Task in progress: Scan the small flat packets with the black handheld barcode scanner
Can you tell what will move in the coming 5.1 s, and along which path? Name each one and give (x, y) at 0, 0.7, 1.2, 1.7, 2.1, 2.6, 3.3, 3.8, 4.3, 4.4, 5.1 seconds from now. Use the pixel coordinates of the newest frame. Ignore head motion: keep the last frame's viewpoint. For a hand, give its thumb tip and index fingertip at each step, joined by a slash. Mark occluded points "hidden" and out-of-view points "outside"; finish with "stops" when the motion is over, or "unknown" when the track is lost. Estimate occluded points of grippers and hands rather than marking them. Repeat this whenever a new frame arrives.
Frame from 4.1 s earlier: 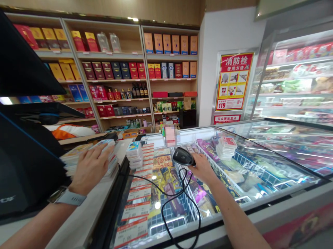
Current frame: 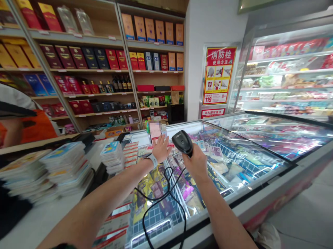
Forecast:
black handheld barcode scanner: (183, 142) (182, 144) (181, 145) (180, 145) (180, 146) (179, 145) (178, 146) (177, 147) (175, 149) stops
small flat red and white packet: hidden (152, 148) (154, 152) (151, 160) (151, 158) (147, 152) (148, 155) (144, 153) stops
left hand: (171, 149)/(169, 141) (176, 154)/(174, 146) (155, 158)/(153, 150) (149, 166)/(149, 158) (146, 165)/(148, 157) (145, 157)/(146, 158) (143, 160)/(142, 160) (143, 154)/(141, 155) (142, 153)/(142, 147) (143, 154)/(144, 149) (143, 158)/(143, 147)
right hand: (186, 152)/(187, 147) (186, 153)/(187, 148) (186, 154)/(186, 149) (185, 154)/(185, 149) (184, 154)/(185, 150) (183, 155)/(184, 150) (183, 155)/(182, 150) (181, 156)/(181, 150) (180, 158)/(179, 152) stops

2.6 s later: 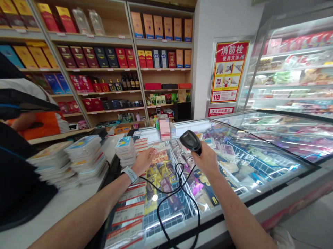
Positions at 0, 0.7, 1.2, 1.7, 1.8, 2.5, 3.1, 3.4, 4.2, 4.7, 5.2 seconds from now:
black handheld barcode scanner: (190, 141) (189, 142) (188, 142) stops
small flat red and white packet: (158, 147) (158, 150) (156, 147) (156, 145) (157, 146) (157, 145) (152, 140) (154, 141) stops
left hand: (156, 152)/(157, 153) (153, 155)/(152, 154) (154, 149)/(152, 149) (154, 148)/(153, 142) (155, 148)/(154, 144) (154, 153)/(154, 142) (152, 145)/(151, 147) (152, 146)/(151, 152) (152, 147)/(151, 141) stops
right hand: (195, 150)/(196, 147) (194, 151)/(194, 146) (193, 152)/(192, 146) (191, 154)/(190, 148) stops

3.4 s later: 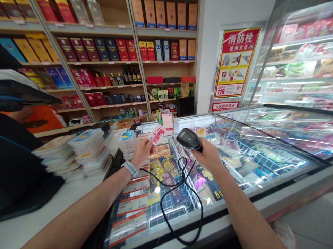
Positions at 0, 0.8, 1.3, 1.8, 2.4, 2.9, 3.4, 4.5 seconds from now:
left hand: (155, 140)/(153, 146) (155, 141)/(153, 136) (156, 143)/(154, 135) (154, 143)/(152, 134) (151, 140)/(147, 132) (149, 140)/(146, 131) stops

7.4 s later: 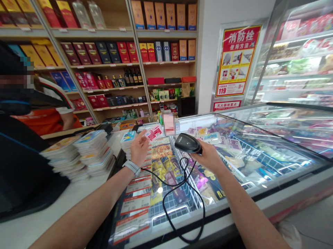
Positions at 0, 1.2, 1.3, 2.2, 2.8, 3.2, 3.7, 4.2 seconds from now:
small flat red and white packet: (154, 133) (152, 130) (151, 130) (124, 124) (124, 133) (125, 133) stops
left hand: (150, 139)/(147, 131) (149, 137)/(144, 128) (148, 136)/(143, 128) (120, 131)/(118, 124) (124, 142)/(131, 134) (126, 143)/(131, 136) (131, 143)/(132, 135) (144, 149)/(148, 141)

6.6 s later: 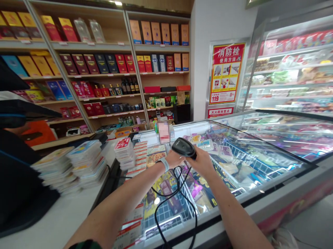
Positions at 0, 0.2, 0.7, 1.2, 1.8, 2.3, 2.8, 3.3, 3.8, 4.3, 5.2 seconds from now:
small flat red and white packet: hidden hidden hidden (171, 150) (169, 152) (162, 158) (155, 155) (154, 153) stops

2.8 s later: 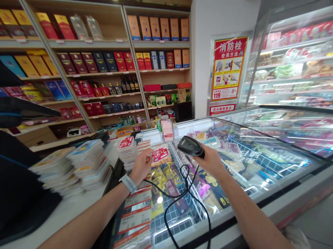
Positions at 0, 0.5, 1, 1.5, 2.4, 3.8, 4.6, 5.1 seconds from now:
left hand: (152, 158)/(155, 156) (153, 157)/(157, 153) (154, 160)/(157, 148) (150, 160)/(157, 149) (155, 159)/(156, 157) (152, 154)/(156, 150) stops

